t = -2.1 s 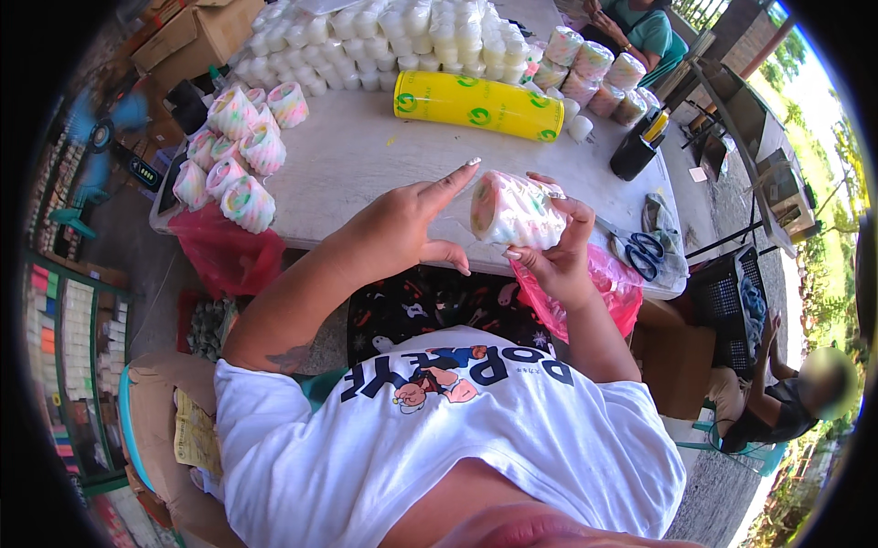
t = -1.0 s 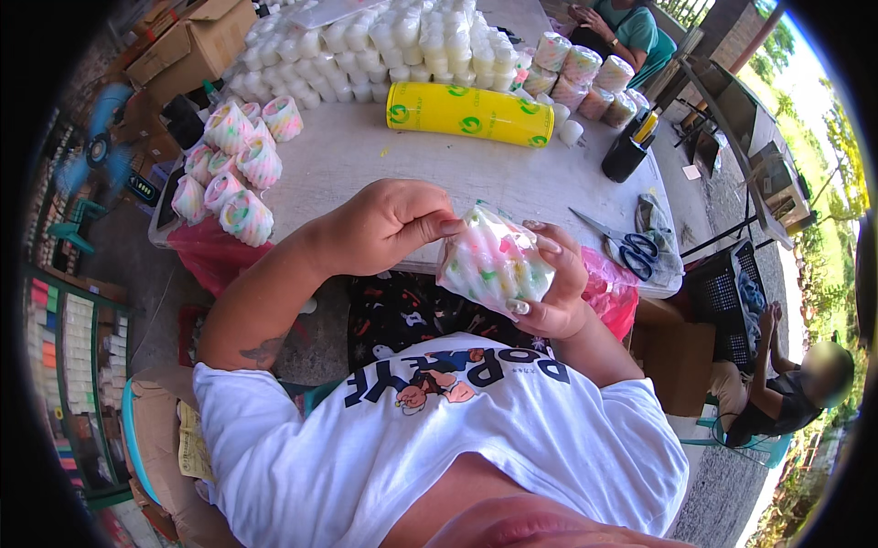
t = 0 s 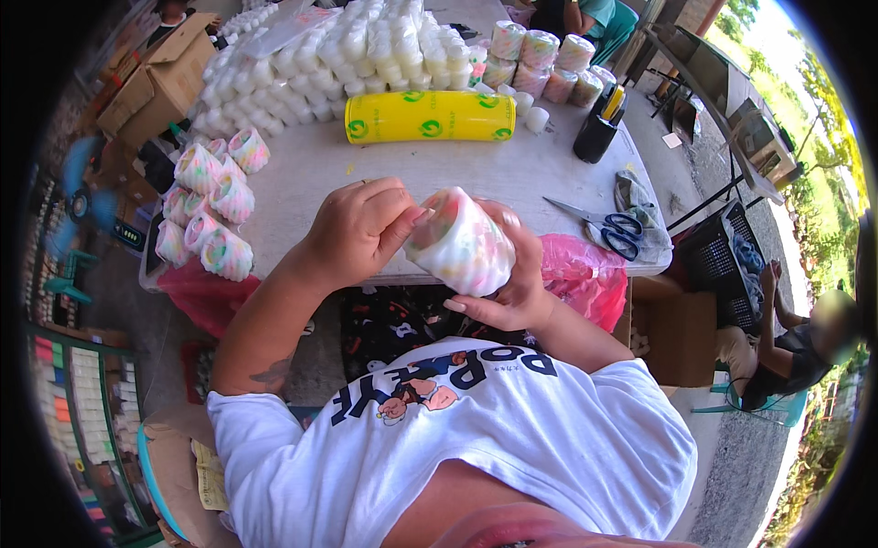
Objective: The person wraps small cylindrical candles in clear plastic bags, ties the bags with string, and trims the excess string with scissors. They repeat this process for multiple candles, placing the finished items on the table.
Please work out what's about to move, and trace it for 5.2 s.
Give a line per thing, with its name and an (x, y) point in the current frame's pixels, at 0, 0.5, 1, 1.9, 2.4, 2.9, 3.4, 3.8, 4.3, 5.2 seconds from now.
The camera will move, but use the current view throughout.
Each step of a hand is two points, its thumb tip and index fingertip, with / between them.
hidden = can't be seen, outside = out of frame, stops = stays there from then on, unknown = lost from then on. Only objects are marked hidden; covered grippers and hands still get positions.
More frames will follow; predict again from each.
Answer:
pastel swirl-patterned candle: (460, 242) (471, 228) (445, 228) (433, 209) stops
dark-handled scissors: (602, 227) (602, 227) (602, 227) (596, 225) (509, 270) (454, 248) (467, 242) (584, 206) stops
small twisted scrap of plastic wrap: hidden hidden hidden hidden hidden hidden (413, 174) (339, 190) stops
left hand: (421, 224)/(405, 220) (437, 231)/(421, 223) (435, 220)/(422, 215) (432, 180)/(407, 183) (419, 172)/(403, 181) (427, 173)/(406, 185) (417, 175)/(405, 184) (422, 221)/(409, 173) (449, 223)/(429, 197) (451, 227)/(433, 203)
right hand: (482, 314)/(497, 196) (446, 271)/(496, 207) (433, 279)/(436, 193) (619, 236)/(621, 225) (556, 281)/(509, 313) (492, 232)/(457, 290) (491, 234)/(475, 279) (588, 219)/(606, 209) (618, 122)/(620, 131) (465, 186)/(462, 188)

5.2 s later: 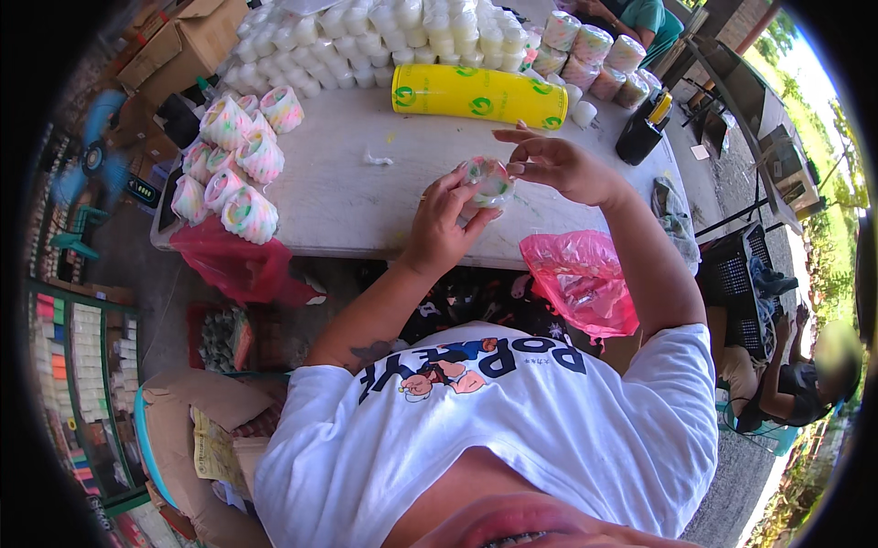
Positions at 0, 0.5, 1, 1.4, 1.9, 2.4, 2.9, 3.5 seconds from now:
pastel swirl-patterned candle: (484, 188) (489, 187) (493, 189) (484, 188) (485, 190) (516, 170) (669, 64) (650, 69)
left hand: (494, 211)/(479, 184) (495, 214)/(482, 182) (497, 215)/(478, 182) (493, 210)/(463, 170) (491, 214)/(473, 183) (497, 221)/(467, 151) (489, 233)/(482, 198) (487, 233)/(482, 210)
right hand: (516, 171)/(510, 173) (478, 170)/(480, 157) (477, 179)/(490, 172) (473, 181)/(500, 159) (480, 171)/(499, 148) (510, 191)/(528, 121) (655, 63)/(676, 58) (640, 72)/(657, 62)

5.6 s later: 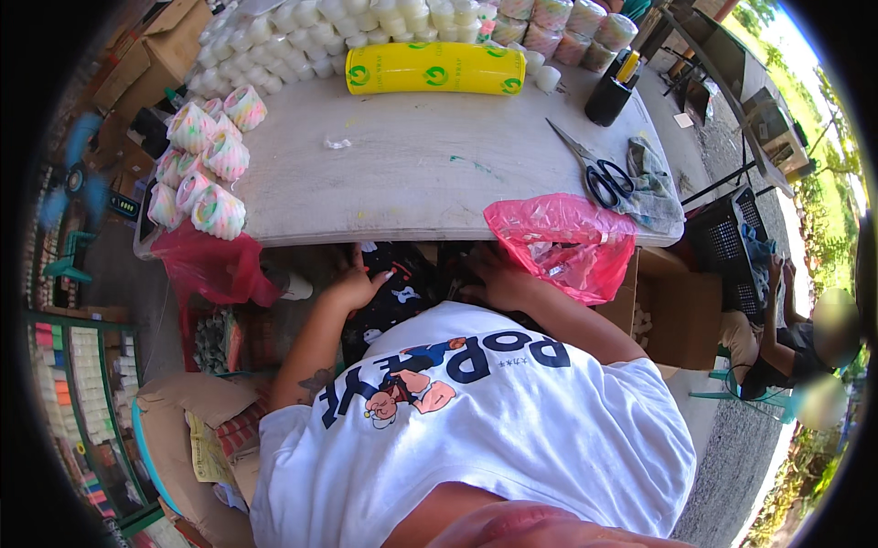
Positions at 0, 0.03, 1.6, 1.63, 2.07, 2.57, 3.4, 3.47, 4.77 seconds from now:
yellow cling wrap roll: (435, 68) (435, 68) (435, 68) (435, 68) (435, 68) (436, 88) (434, 89) (434, 90) (426, 91)
left hand: (388, 281)/(357, 246) (390, 285)/(363, 249) (432, 163)/(427, 157) (408, 155)/(402, 152) (377, 136)/(354, 112) (375, 94)/(348, 85) (448, 77)/(444, 70) (450, 76)/(442, 71) (383, 69)/(380, 65)
right hand: (464, 285)/(467, 261) (466, 289)/(469, 265) (598, 260)/(595, 241) (601, 231)/(597, 214) (491, 47)/(498, 50) (501, 55)/(505, 59) (510, 58)/(503, 63) (510, 56)/(504, 61) (495, 41)/(492, 48)

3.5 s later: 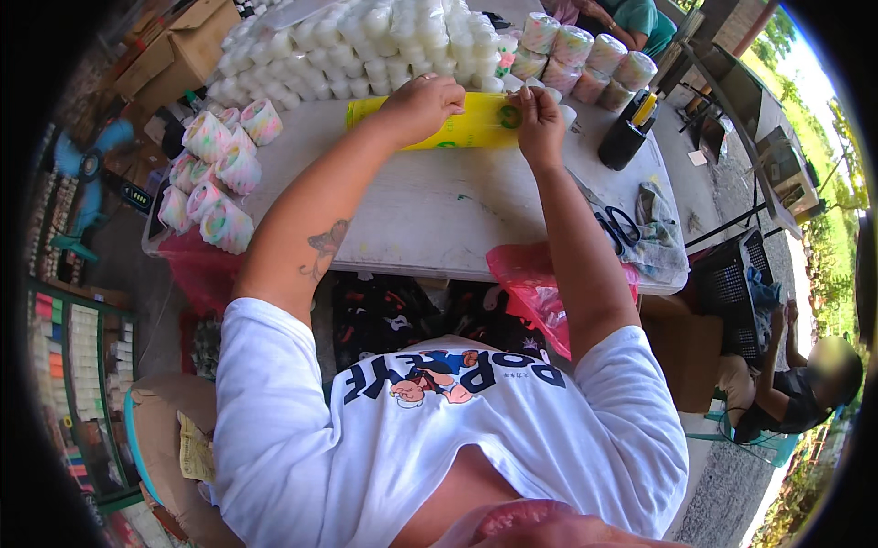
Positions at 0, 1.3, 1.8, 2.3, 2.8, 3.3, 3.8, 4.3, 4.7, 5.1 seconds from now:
yellow cling wrap roll: (443, 121) (435, 120) (434, 119) (436, 101) (435, 100) (424, 137) (432, 183) (418, 182) (424, 151) (435, 159)
left hand: (460, 107)/(453, 101) (393, 95)/(391, 91) (384, 91)/(381, 90) (370, 63)/(368, 61) (358, 28)/(355, 25) (334, 162)/(339, 151) (362, 312)/(361, 275) (439, 296)/(476, 294) (444, 300)/(481, 300) (450, 300)/(482, 291)
right hand: (522, 88)/(516, 93) (508, 71)/(505, 78) (514, 75)/(511, 81) (519, 45)/(513, 54) (536, 15)/(528, 20) (545, 151)/(532, 150) (505, 318)/(487, 303) (442, 213)/(432, 170) (408, 184)/(393, 126) (250, 160)/(263, 91)

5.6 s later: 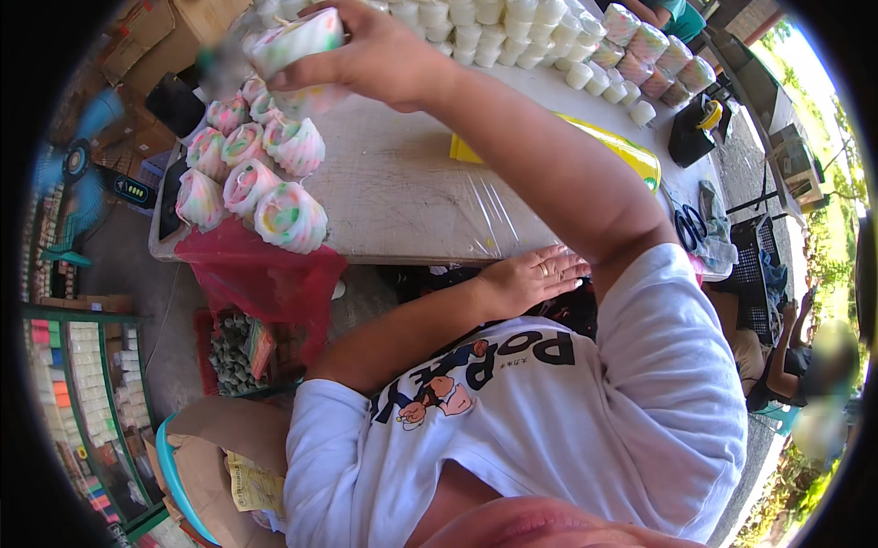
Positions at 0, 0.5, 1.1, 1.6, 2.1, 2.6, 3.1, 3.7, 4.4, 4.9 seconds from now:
pastel swirl-patterned candle: (299, 55) (552, 204) (543, 222) (535, 209) (541, 198) (548, 200) (550, 190) stops
left hand: (553, 294)/(578, 276) (544, 291)/(566, 280) (445, 251)/(412, 275) (516, 292)/(493, 278) (554, 222)/(570, 188) (559, 251)/(557, 236) (559, 190)/(548, 181) (569, 169)/(568, 157) (556, 164)/(564, 156) (559, 156)/(566, 140)
right hand: (296, 98)/(319, 32) (553, 243)/(559, 179) (594, 291)/(605, 274) (564, 256)/(567, 219) (593, 283)/(590, 273) (639, 236)/(652, 238) (611, 227)/(625, 203) (581, 219)/(610, 158) (600, 185)/(614, 190) (583, 218)/(590, 184)

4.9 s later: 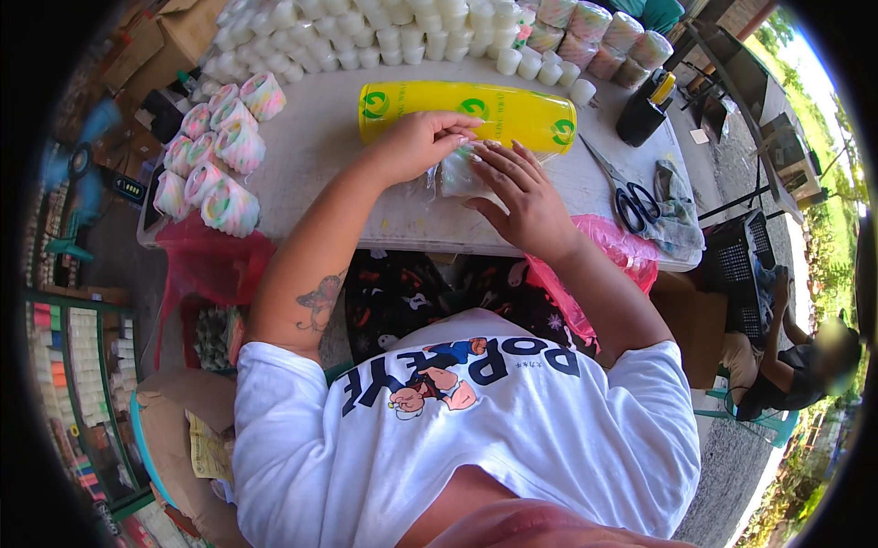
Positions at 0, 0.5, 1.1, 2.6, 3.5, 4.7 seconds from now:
dark-handled scissors: (623, 189) (623, 189) (623, 189) (623, 189) hidden (604, 174)
left hand: (463, 138)/(474, 123) (403, 140)/(392, 139) (475, 180)/(453, 118) (473, 180)/(452, 132) (474, 194)/(467, 136) (466, 210)/(473, 151)
right hand: (486, 197)/(483, 159) (474, 187)/(465, 131) (473, 183)/(464, 129) (481, 196)/(473, 137) (461, 107)/(454, 87) (613, 198)/(610, 186)

